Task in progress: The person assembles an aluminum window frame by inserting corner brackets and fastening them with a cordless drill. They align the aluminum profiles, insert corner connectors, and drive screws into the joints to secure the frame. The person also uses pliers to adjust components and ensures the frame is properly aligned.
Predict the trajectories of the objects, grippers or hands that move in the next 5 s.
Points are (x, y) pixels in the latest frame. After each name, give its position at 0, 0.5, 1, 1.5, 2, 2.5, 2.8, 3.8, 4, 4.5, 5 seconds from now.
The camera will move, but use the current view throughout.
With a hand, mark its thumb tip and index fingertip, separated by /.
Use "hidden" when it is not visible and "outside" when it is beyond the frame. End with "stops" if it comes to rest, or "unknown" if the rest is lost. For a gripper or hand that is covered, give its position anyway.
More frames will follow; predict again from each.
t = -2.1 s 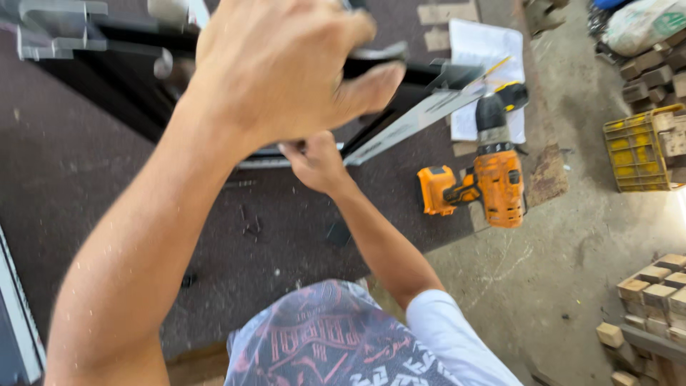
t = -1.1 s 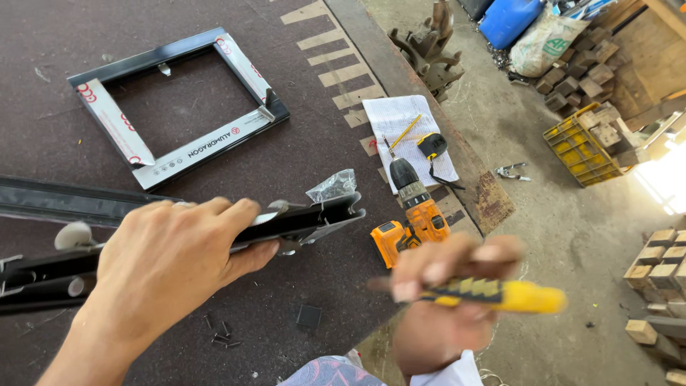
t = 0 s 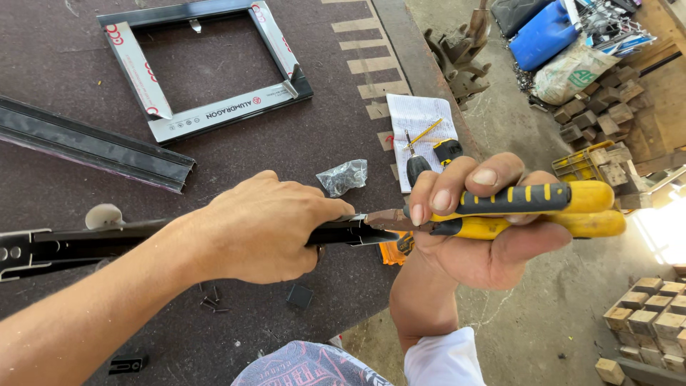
black aluminum window frame with white ECO film: (198, 238) (204, 235) (192, 228) (187, 224) (190, 224) (188, 219) (200, 225) (208, 229) (204, 230) (198, 229) (304, 204)
yellow and black pliers: (498, 211) (466, 216) (485, 264) (398, 307) (427, 292) (498, 268) (507, 259) (444, 254) (464, 259) (513, 235) (462, 223)
left hand: (304, 252)/(335, 233) (299, 256)/(339, 233) (296, 254)/(326, 227) (287, 253)/(330, 205) (290, 257)/(326, 216) (296, 254)/(322, 227) (297, 251)/(333, 218) (295, 253)/(333, 229) (299, 256)/(341, 236) (297, 240)/(318, 211) (281, 279)/(268, 261)
right hand: (568, 243)/(521, 209) (519, 238)/(484, 202) (551, 296)/(474, 265) (445, 353)/(387, 291) (428, 330)/(425, 286) (611, 327)/(483, 277) (606, 327)/(485, 266) (466, 275)/(421, 248) (519, 294)/(435, 248) (494, 260)/(511, 235) (420, 233)/(456, 225)

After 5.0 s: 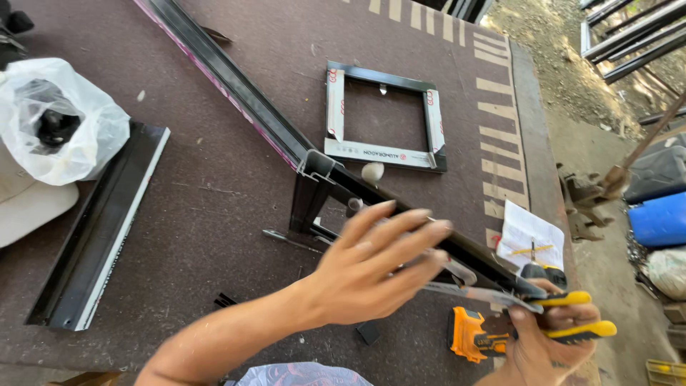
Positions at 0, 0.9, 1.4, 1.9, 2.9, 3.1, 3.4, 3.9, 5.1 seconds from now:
black aluminum window frame with white ECO film: (413, 231) (370, 204) (367, 203) (367, 205) (362, 206) (360, 204) (368, 204) (384, 192) (328, 172)
yellow and black pliers: (563, 317) outside (643, 266) (642, 271) (631, 265) (620, 258) outside (401, 285) (385, 286)
left hand: (414, 267)/(427, 245) (316, 186)/(304, 157) (311, 181)/(295, 156) (311, 181)/(298, 155) (310, 185)/(292, 161) (311, 187)/(293, 160) (320, 185)/(299, 158) (327, 174)/(309, 141) unknown
right hand: (512, 307)/(555, 316) outside/(684, 365) outside/(627, 289) outside/(621, 283) outside/(625, 264) (668, 289)/(618, 252) outside (386, 285)/(408, 277) (386, 215)/(421, 194)

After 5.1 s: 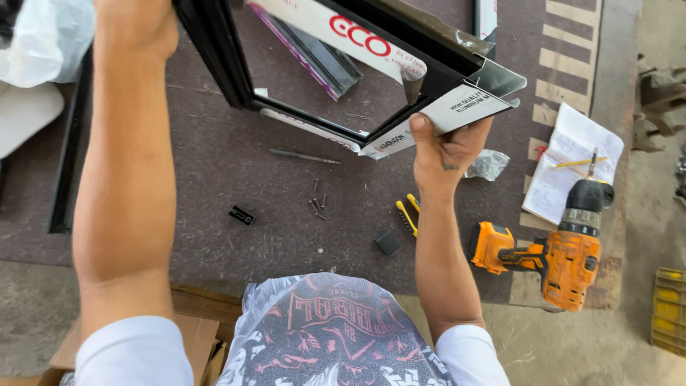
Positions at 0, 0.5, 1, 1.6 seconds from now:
black aluminum window frame with white ECO film: (343, 54) (309, 30) (294, 19) (272, 2)
small black slotted plastic connector: (241, 216) (237, 211) (234, 208) (418, 171)
right hand: (414, 117)/(464, 90) (292, 64)/(330, 43) (229, 216)/(226, 181) (403, 207)/(427, 139)

